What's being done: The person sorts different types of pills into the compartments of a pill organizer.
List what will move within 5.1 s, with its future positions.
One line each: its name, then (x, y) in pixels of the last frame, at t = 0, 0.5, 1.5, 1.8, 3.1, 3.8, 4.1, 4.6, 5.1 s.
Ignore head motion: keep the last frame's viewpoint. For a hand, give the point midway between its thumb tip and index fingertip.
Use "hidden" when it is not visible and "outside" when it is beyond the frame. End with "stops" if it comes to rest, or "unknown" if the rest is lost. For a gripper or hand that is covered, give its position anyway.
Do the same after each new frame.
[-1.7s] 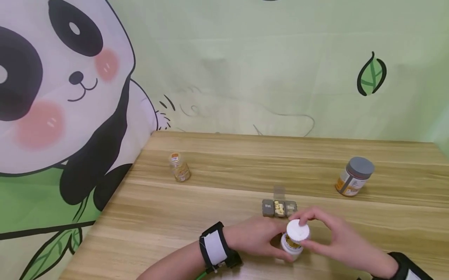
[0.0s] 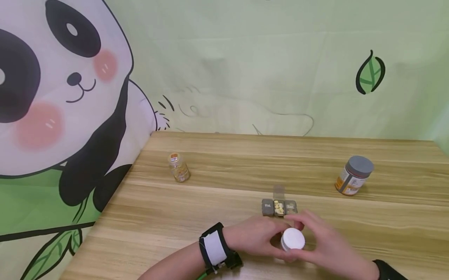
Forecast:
white pill bottle: (291, 247) (291, 248) (291, 247) (291, 248) (297, 241) (351, 210) (357, 206) stops
white bottle cap: (294, 239) (294, 239) (294, 240) (294, 240) (302, 231) (360, 199) (365, 196) stops
left hand: (283, 241) (284, 242) (285, 241) (289, 238) (285, 229) (275, 216) (275, 216) (258, 193) (264, 202)
right hand: (277, 229) (281, 231) (282, 230) (286, 232) (288, 225) (342, 194) (347, 191) (305, 187) (270, 185)

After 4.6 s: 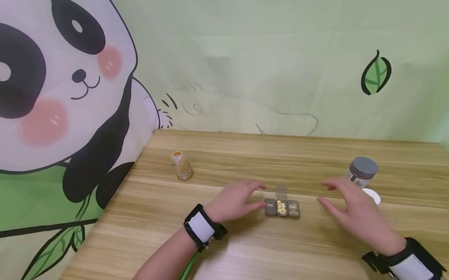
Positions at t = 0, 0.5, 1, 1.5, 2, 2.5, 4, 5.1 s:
left hand: (261, 192) (266, 201) (264, 201) (264, 202) (265, 202) (265, 202) (267, 203) (264, 183)
right hand: (309, 187) (273, 184) (273, 188) (273, 206) (274, 211) (274, 213) (273, 203) (274, 202)

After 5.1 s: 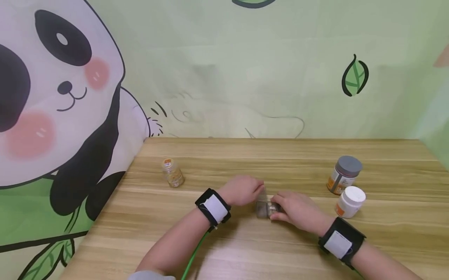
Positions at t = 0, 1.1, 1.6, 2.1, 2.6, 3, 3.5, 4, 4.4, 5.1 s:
clear jar of yellow capsules: (174, 176) (174, 176) (174, 175) (183, 183) (226, 211) (260, 236) (280, 240) (279, 242) (280, 241) (281, 245)
gold jar lid: (168, 163) (168, 163) (167, 164) (179, 171) (224, 202) (260, 228) (284, 233) stops
left hand: (256, 186) (170, 156) (175, 165) (188, 175) (227, 205) (258, 230) (279, 233) (278, 235) stops
right hand: (265, 205) (276, 206) (280, 206) (281, 208) (278, 213) (273, 222) (268, 231) (267, 230) (274, 224) (279, 227)

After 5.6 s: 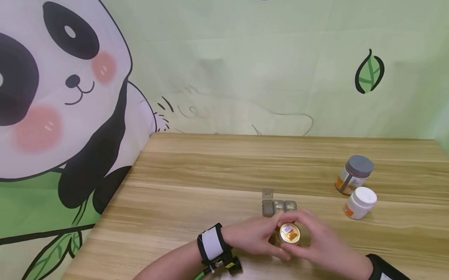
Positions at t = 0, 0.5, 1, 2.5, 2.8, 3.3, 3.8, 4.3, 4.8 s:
gold jar lid: (290, 233) (290, 232) (292, 231) (326, 225) (324, 230) (327, 235) stops
left hand: (283, 231) (285, 230) (283, 233) (281, 234) (281, 234) (281, 234) (282, 234) (273, 211) (263, 194)
right hand: (272, 226) (277, 225) (280, 227) (310, 219) (309, 225) (310, 225) (308, 225) (292, 222) (276, 231)

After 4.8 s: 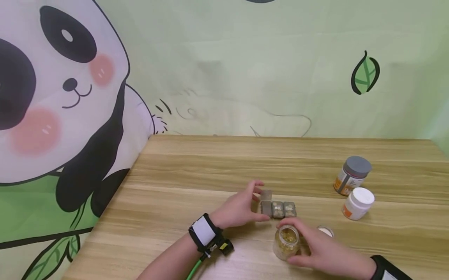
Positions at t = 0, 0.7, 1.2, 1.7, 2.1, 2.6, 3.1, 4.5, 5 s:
clear jar of yellow capsules: (286, 242) (291, 232) (301, 201) (282, 202) (279, 203) (279, 202) (279, 202) (300, 208) (289, 243)
left hand: (261, 195) (259, 198) (259, 199) (259, 200) (259, 200) (259, 200) (259, 200) (259, 200) (252, 192)
right hand: (275, 233) (280, 225) (288, 197) (277, 197) (275, 199) (273, 198) (272, 197) (286, 202) (278, 234)

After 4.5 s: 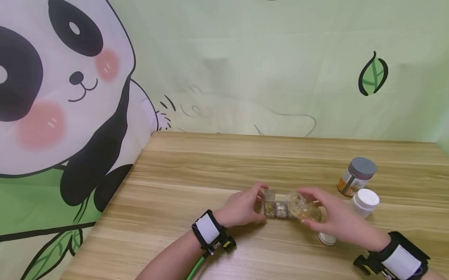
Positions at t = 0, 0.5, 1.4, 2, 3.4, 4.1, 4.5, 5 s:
clear jar of yellow capsules: (304, 208) (293, 242) (290, 242) (289, 243) stops
gold jar lid: (327, 238) (327, 237) (327, 236) (327, 237) (292, 235) stops
left hand: (262, 198) (256, 190) (286, 228) (287, 235) (289, 232) (284, 235) stops
right hand: (290, 201) (282, 234) (303, 224) (307, 229) (286, 231) (274, 229) (280, 229) (282, 230)

